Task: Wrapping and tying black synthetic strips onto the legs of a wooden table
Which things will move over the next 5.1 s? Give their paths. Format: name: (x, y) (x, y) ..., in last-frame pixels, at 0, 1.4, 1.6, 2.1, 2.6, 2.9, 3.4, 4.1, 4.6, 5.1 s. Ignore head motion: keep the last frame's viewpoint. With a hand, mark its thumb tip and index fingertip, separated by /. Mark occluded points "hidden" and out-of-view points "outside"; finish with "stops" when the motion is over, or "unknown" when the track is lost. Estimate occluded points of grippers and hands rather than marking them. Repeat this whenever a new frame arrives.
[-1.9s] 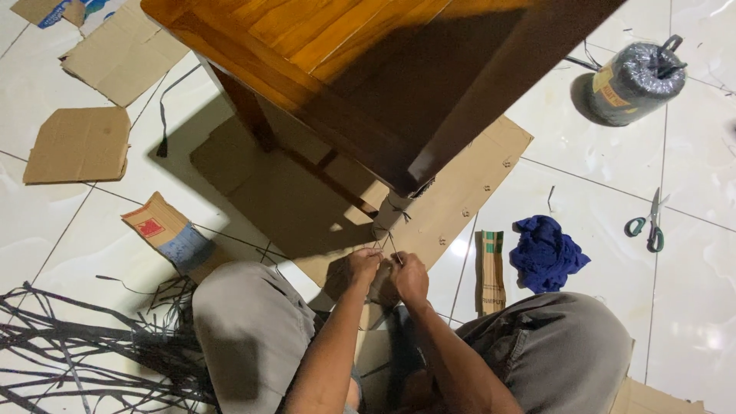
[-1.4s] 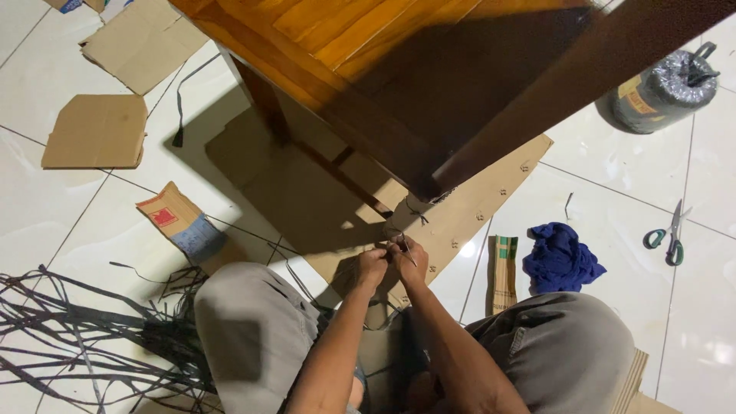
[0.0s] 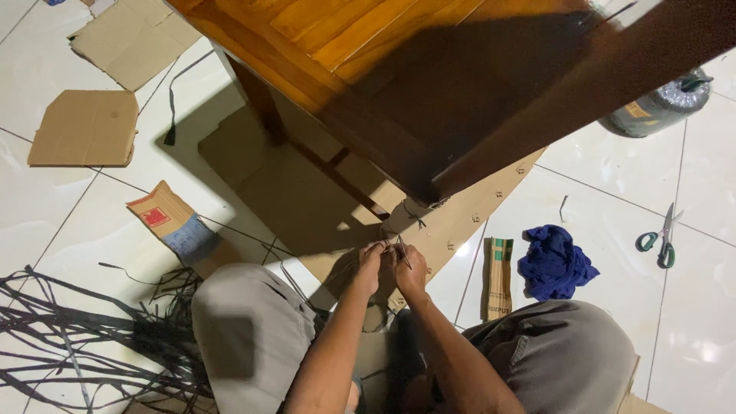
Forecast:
left hand: (388, 240)/(384, 240) (369, 242)/(364, 249) (366, 244)/(363, 250) (375, 243)/(372, 245) (396, 249)/(397, 248) (395, 251)/(394, 248) (390, 259)/(391, 252) (385, 248)/(384, 243) (387, 235)/(375, 240) (390, 234)/(374, 240)
right hand: (392, 248)/(397, 253) (409, 250)/(410, 245) (411, 247)/(411, 244) (414, 246)/(414, 247) (402, 261)/(402, 262) (396, 256)/(394, 257) (396, 245)/(397, 247) (397, 254)/(399, 251) (392, 243)/(396, 246) (394, 243)/(396, 239)

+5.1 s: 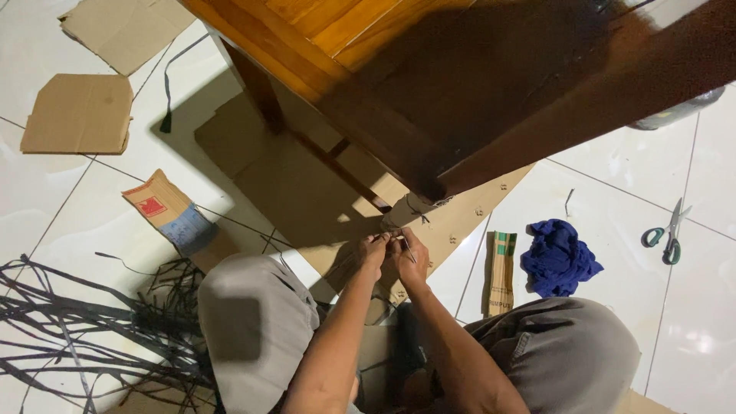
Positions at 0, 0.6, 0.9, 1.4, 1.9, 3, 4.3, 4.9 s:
varnished wooden chair: (398, 64) (398, 64) (398, 64) (398, 64) (398, 64) (398, 64) (452, 27) (413, 38)
black synthetic strip: (393, 233) (394, 233) (393, 233) (393, 232) (394, 230) (483, 202) stops
large flat cardboard sheet: (365, 195) (365, 195) (365, 195) (365, 195) (365, 195) (365, 195) (387, 212) (389, 215)
left hand: (389, 231)/(373, 236) (388, 239)/(388, 236) (387, 241)/(387, 237) (377, 232)/(374, 237) (386, 233)/(370, 230) (349, 186)/(354, 194) (252, 17)/(241, 26) (242, 78)/(224, 94)
right hand: (393, 241)/(395, 237) (390, 248)/(394, 242) (391, 242)/(396, 242) (400, 240)/(406, 236) (398, 245)/(400, 248) (470, 206)/(477, 187) (559, 139)/(589, 119) (556, 143)/(583, 143)

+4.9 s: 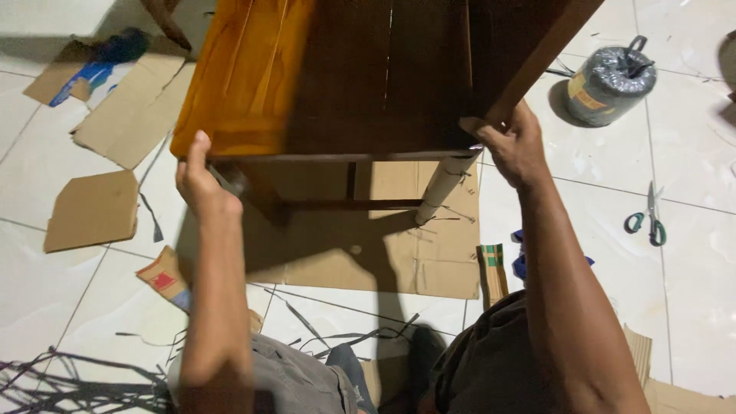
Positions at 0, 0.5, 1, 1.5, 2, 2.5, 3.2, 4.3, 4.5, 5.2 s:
varnished wooden chair: (339, 69) (333, 92) (329, 98) (320, 85) stops
narrow cardboard strip with green print: (493, 279) (493, 279) (493, 279) (493, 279) (506, 273) (481, 254) (435, 232) (383, 218) (372, 219) (366, 224)
large flat cardboard sheet: (362, 224) (380, 236) (374, 229) stops
left hand: (202, 124)/(193, 141) (246, 213)/(252, 221) (315, 243)/(269, 240) (461, 267)/(457, 257) (454, 287)/(453, 280) (444, 278)/(446, 269) (418, 262)/(423, 247) (354, 239)/(351, 231) (345, 239)/(342, 238) (342, 248)/(334, 245)
right hand: (465, 129)/(484, 125) (497, 101)/(511, 91) (517, 106)/(518, 105) (551, 208)/(547, 207) (484, 306)/(488, 307) (488, 274)/(491, 265) (431, 280)/(431, 265) (390, 212)/(391, 220) (379, 214)/(384, 218) (400, 203)/(406, 209)

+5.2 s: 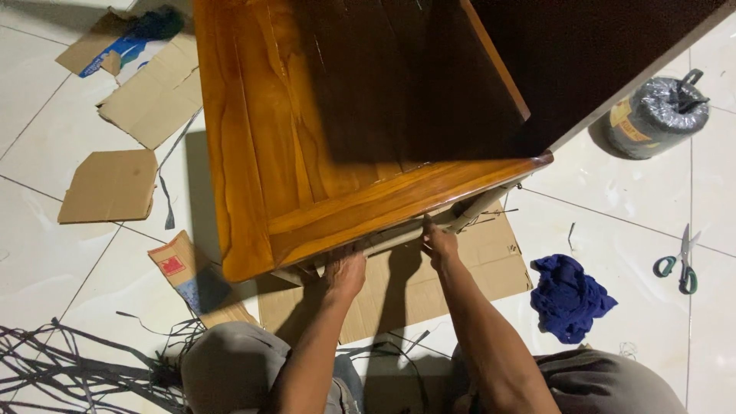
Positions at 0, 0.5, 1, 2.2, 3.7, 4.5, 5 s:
narrow cardboard strip with green print: (388, 241) (385, 243) (391, 248) (393, 248) (383, 278) stops
left hand: (362, 267)/(355, 261) (358, 267)/(352, 264) (331, 277)/(353, 266) (368, 268)/(364, 267) (325, 325)/(325, 323) (269, 377)/(262, 373) (298, 352)/(289, 346)
right hand: (425, 224)/(430, 229) (421, 230)/(425, 231) (425, 233)/(431, 234) (430, 234)/(431, 243) (349, 307)/(352, 304) (322, 340)/(327, 332) (295, 338)/(297, 344)

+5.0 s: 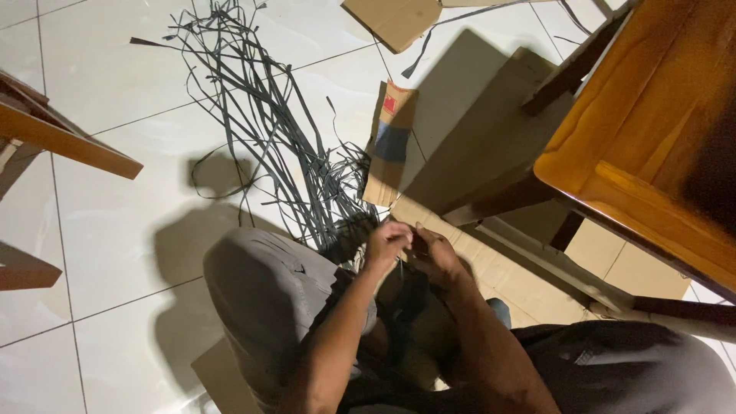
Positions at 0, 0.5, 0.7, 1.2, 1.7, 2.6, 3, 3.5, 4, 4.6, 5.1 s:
narrow cardboard strip with green print: (546, 262) (546, 262) (546, 262) (546, 262) (546, 262) (546, 262) (548, 237) (527, 237) hidden hidden hidden
black synthetic strip: (405, 241) (427, 252) (436, 258) (485, 282) (514, 338) (550, 324) (556, 300) (557, 274) (573, 261) stops
left hand: (411, 238)/(407, 229) (420, 266)/(423, 259) (431, 276)/(433, 270) (467, 295)/(465, 295) (490, 340)/(490, 339) (491, 290)/(494, 289) (544, 267)/(564, 265) (541, 255)/(537, 254) (545, 259)/(541, 251) (560, 248)/(556, 239) (511, 232)/(513, 226)
right hand: (418, 228)/(410, 233) (434, 224)/(433, 225) (442, 225)/(441, 226) (499, 246)/(498, 250) (570, 315)/(565, 319) (619, 361)/(611, 366) (553, 303)/(548, 304) (556, 278)/(553, 275) (588, 255)/(586, 262) stops

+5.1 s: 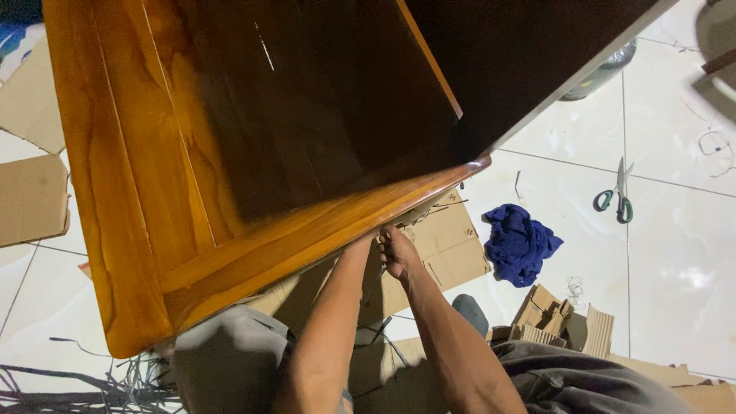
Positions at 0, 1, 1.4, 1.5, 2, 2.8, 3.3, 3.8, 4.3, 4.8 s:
narrow cardboard strip with green print: hidden (330, 246) (327, 240) (327, 239) (323, 244) (320, 244) (316, 260) (316, 268) (323, 254) (324, 251)
black synthetic strip: (381, 235) (389, 227) (398, 226) (396, 221) (385, 214) (402, 216) (395, 226) (387, 232) (394, 227) (398, 232)
left hand: (326, 267)/(323, 259) (361, 231)/(365, 221) (364, 226)/(363, 213) (368, 225)/(366, 210) (373, 225)/(375, 220) (380, 217)/(380, 222) (382, 229)/(376, 218) (364, 239)/(364, 220) (359, 231)/(367, 217) (372, 217)/(368, 211)
right hand: (379, 228)/(386, 231) (393, 226)/(396, 232) (398, 226)/(397, 233) (397, 220)/(395, 228) (395, 206)/(400, 212) (422, 218)/(411, 215) (406, 227)/(406, 217) (388, 234)/(386, 230) (399, 238)/(399, 250) (401, 240)/(402, 252)

